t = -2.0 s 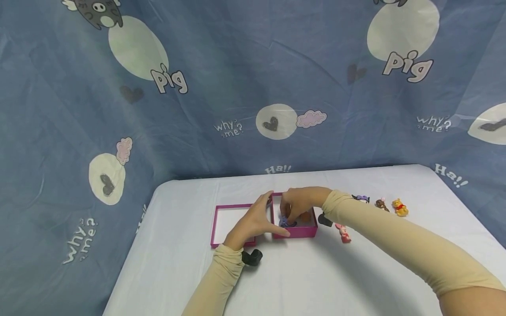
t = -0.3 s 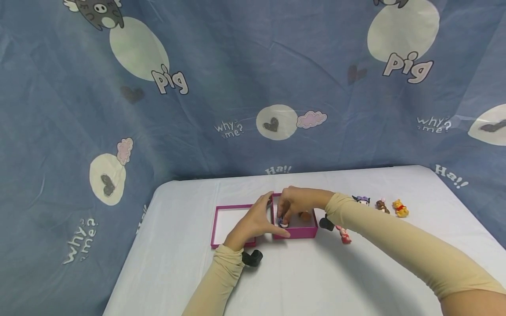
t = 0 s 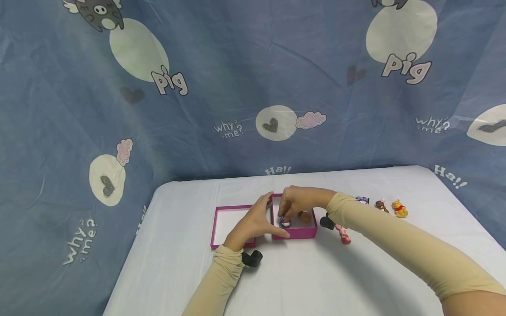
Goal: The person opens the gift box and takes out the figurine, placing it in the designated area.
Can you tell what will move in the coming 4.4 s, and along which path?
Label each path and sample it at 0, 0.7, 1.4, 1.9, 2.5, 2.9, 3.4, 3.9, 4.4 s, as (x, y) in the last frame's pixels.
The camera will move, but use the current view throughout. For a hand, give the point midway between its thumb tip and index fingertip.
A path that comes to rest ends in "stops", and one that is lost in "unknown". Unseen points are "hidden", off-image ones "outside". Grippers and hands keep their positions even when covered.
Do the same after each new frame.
blue-haired figurine: (284, 222) (298, 214) (315, 205) (335, 211) (356, 223) (363, 228) stops
right hand: (274, 219) (287, 212) (307, 204) (327, 209) (347, 223) (353, 227) (356, 232) (350, 226) (312, 213)

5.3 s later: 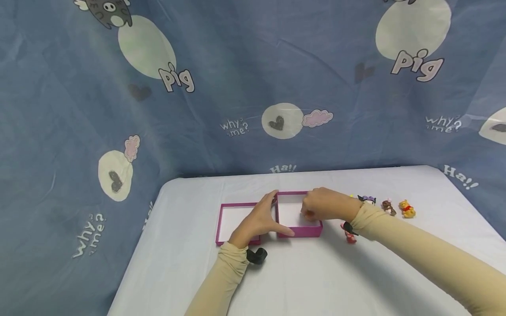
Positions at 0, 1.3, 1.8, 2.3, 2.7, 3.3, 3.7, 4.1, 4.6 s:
tan-haired figurine: hidden (298, 207) (294, 210) (296, 210) (305, 203) (337, 204) (347, 241) (346, 249) (343, 252)
right hand: (304, 214) (284, 209) (286, 211) (287, 209) (296, 203) (328, 203) (341, 211) (337, 242) (333, 250)

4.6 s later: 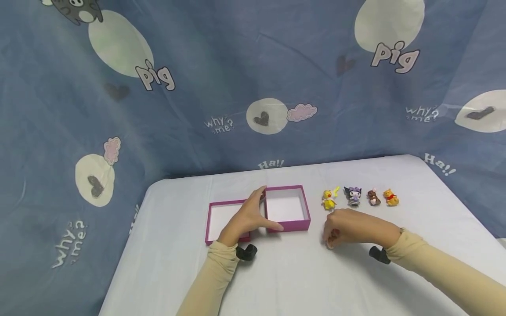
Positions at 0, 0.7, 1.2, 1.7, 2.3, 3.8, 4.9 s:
tan-haired figurine: (330, 244) (334, 248) (339, 250) (349, 227) (376, 209) (380, 217) (380, 221)
right hand: (320, 243) (323, 248) (326, 248) (339, 223) (366, 205) (368, 212) (321, 194)

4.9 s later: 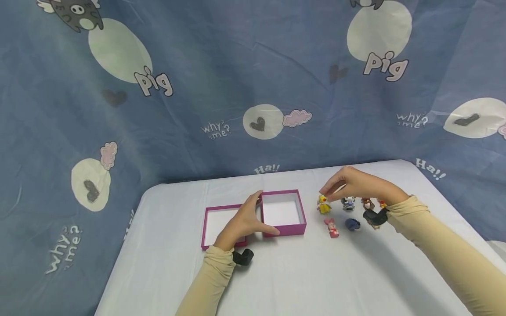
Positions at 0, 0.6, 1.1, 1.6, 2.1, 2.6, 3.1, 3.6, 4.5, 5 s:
tiny white figurine: hidden hidden hidden hidden (275, 222) (280, 214) (282, 215) (287, 212) (316, 201) (335, 202)
right hand: (316, 198) (274, 215) (278, 223) (271, 225) (270, 221) (273, 217) (273, 215) (276, 211) (308, 201) (327, 202)

